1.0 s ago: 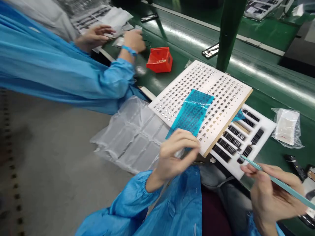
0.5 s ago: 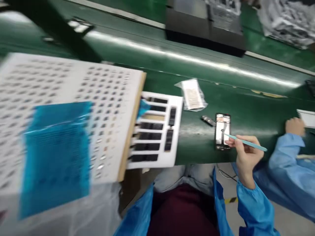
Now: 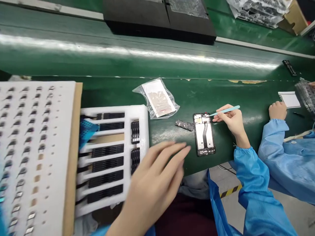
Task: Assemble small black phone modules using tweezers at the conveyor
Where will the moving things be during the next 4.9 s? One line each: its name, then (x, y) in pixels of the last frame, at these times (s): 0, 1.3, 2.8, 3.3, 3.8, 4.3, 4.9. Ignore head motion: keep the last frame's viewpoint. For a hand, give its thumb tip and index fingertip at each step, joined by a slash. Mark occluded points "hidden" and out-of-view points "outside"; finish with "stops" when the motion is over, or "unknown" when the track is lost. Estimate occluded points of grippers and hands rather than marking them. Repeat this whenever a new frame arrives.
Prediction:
light blue tweezers: (224, 111) (211, 102) (188, 99) (188, 99) (191, 99) (187, 99) (188, 101)
left hand: (176, 163)/(192, 149) (160, 114)/(167, 111) (162, 123)/(172, 114) stops
right hand: (215, 112)/(217, 112) (202, 104)/(200, 103) (177, 101)/(181, 103) (177, 101)/(181, 103) (180, 99)/(183, 103) (175, 101)/(180, 103) (176, 104)/(181, 105)

